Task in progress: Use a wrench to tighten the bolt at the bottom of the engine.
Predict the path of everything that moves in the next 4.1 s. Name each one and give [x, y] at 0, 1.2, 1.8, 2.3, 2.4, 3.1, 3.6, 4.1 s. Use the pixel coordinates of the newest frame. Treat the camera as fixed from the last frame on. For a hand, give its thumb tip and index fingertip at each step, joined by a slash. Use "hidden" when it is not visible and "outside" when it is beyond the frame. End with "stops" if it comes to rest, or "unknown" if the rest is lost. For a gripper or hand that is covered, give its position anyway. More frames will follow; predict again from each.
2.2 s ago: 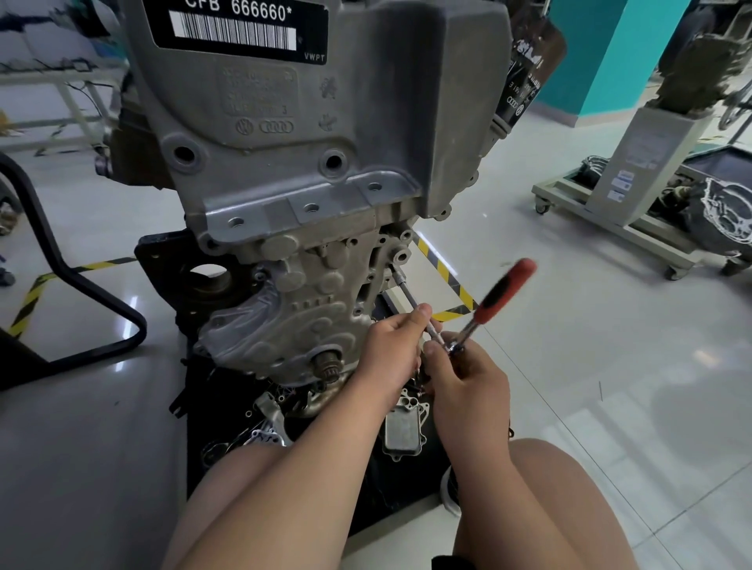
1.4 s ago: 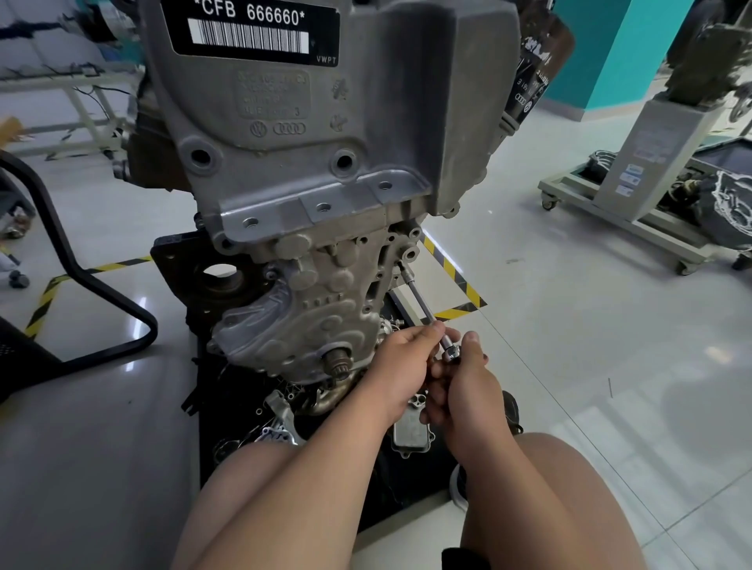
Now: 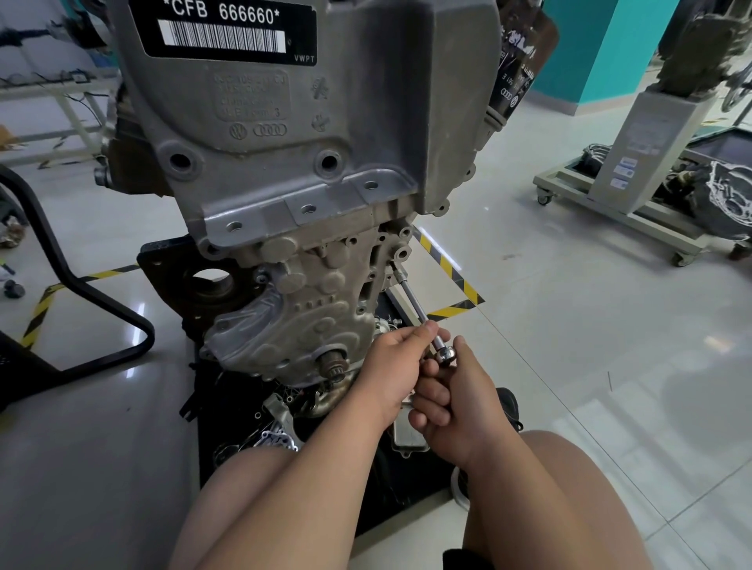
red-handled ratchet wrench with socket extension: [444, 353] [443, 352] [442, 353] [460, 348] [455, 349] [440, 353] [437, 353] [456, 347]
right hand: [452, 330]/[432, 373] [457, 332]/[414, 356] [448, 335]/[438, 374] [438, 330]/[431, 376] [429, 336]/[439, 372] [449, 332]/[422, 370] [441, 333]/[415, 368] [434, 334]/[428, 384]

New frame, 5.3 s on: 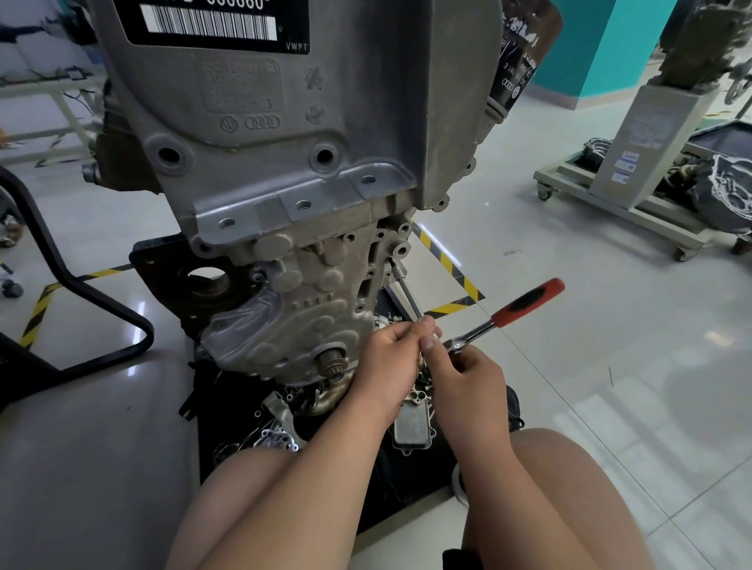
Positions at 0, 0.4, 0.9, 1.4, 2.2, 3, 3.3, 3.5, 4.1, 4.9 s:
red-handled ratchet wrench with socket extension: [455, 344] [444, 349] [443, 352] [460, 343] [445, 350] [457, 344] [465, 342] [443, 350] stops
right hand: [425, 336]/[446, 374] [455, 329]/[418, 368] [456, 327]/[434, 373] [434, 330]/[427, 377] [455, 329]/[435, 374] [435, 331]/[426, 359] [447, 329]/[421, 369] [453, 329]/[425, 363] [450, 331]/[414, 364] [453, 332]/[418, 370]

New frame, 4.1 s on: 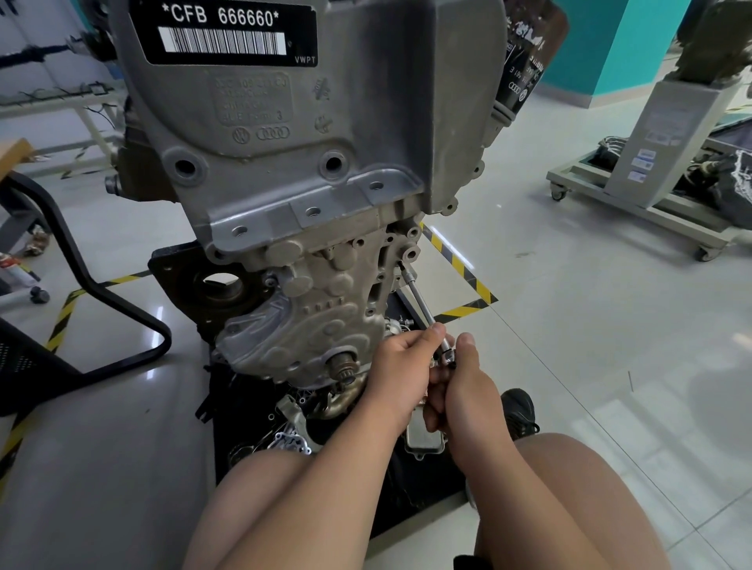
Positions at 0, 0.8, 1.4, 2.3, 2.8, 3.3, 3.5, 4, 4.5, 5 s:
red-handled ratchet wrench with socket extension: [448, 354] [452, 355] [444, 355] [452, 354] [447, 355] [462, 348] [462, 346] [451, 351] [447, 351] [466, 345]
right hand: [460, 334]/[425, 367] [464, 335]/[428, 374] [458, 334]/[419, 375] [463, 333]/[435, 369] [455, 331]/[427, 365] [436, 339]/[453, 379] [438, 340]/[453, 376] [464, 331]/[428, 382] [452, 331]/[421, 371] [438, 339]/[445, 374]

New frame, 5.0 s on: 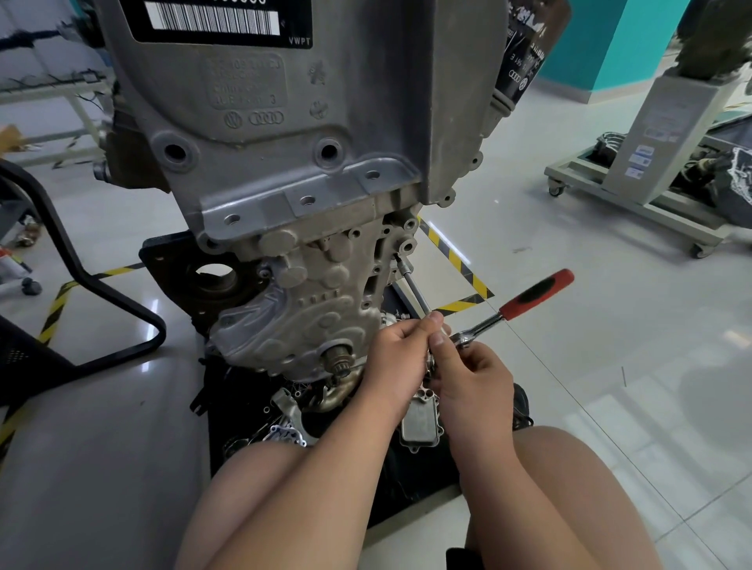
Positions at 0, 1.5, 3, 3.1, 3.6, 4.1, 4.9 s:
red-handled ratchet wrench with socket extension: [462, 338] [462, 339] [443, 339] [468, 341] [442, 341] [449, 345] [464, 337]
right hand: [434, 332]/[441, 367] [438, 332]/[432, 358] [448, 326]/[428, 370] [443, 326]/[430, 365] [453, 325]/[425, 360] [464, 327]/[419, 374] [439, 333]/[436, 356]

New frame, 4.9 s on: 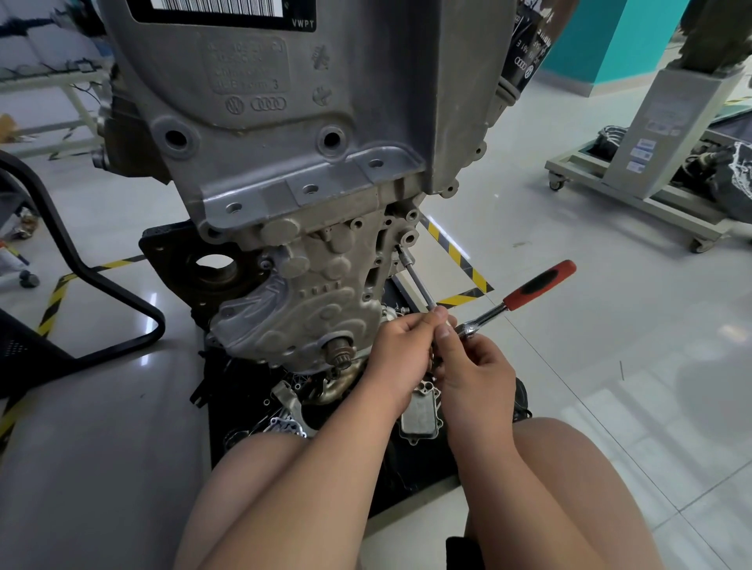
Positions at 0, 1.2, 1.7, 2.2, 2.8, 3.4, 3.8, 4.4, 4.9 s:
red-handled ratchet wrench with socket extension: [465, 329] [446, 336] [462, 330] [445, 338] [467, 333] [465, 329] [443, 338] [462, 333] [437, 336]
left hand: [443, 308]/[462, 326] [444, 309]/[454, 335] [442, 309]/[464, 323] [441, 310]/[463, 329] [445, 312]/[462, 330] [443, 311]/[458, 327] [440, 310]/[459, 327] [441, 309]/[460, 327] [440, 311]/[447, 342]
right hand: [440, 324]/[438, 348] [459, 317]/[426, 358] [440, 325]/[445, 347] [462, 321]/[416, 349] [445, 320]/[432, 361] [444, 321]/[442, 351] [457, 319]/[423, 332] [439, 326]/[435, 353] [449, 321]/[414, 359]

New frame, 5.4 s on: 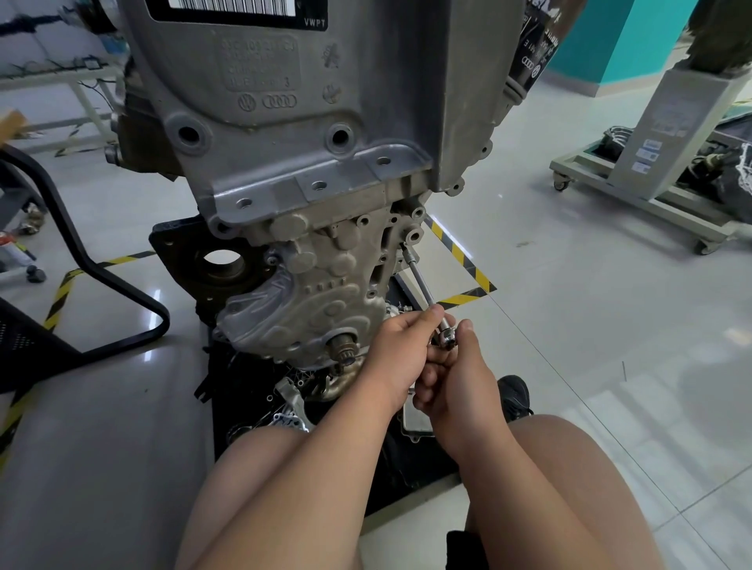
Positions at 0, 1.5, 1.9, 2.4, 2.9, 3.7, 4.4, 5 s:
red-handled ratchet wrench with socket extension: [447, 336] [451, 330] [450, 335] [466, 330] [468, 327] [449, 335] [465, 328] [450, 332]
right hand: [458, 317]/[419, 339] [462, 316]/[425, 353] [461, 317]/[433, 352] [445, 318]/[430, 353] [448, 318]/[429, 344] [462, 320]/[415, 349] [444, 322]/[439, 346] [465, 318]/[419, 335]

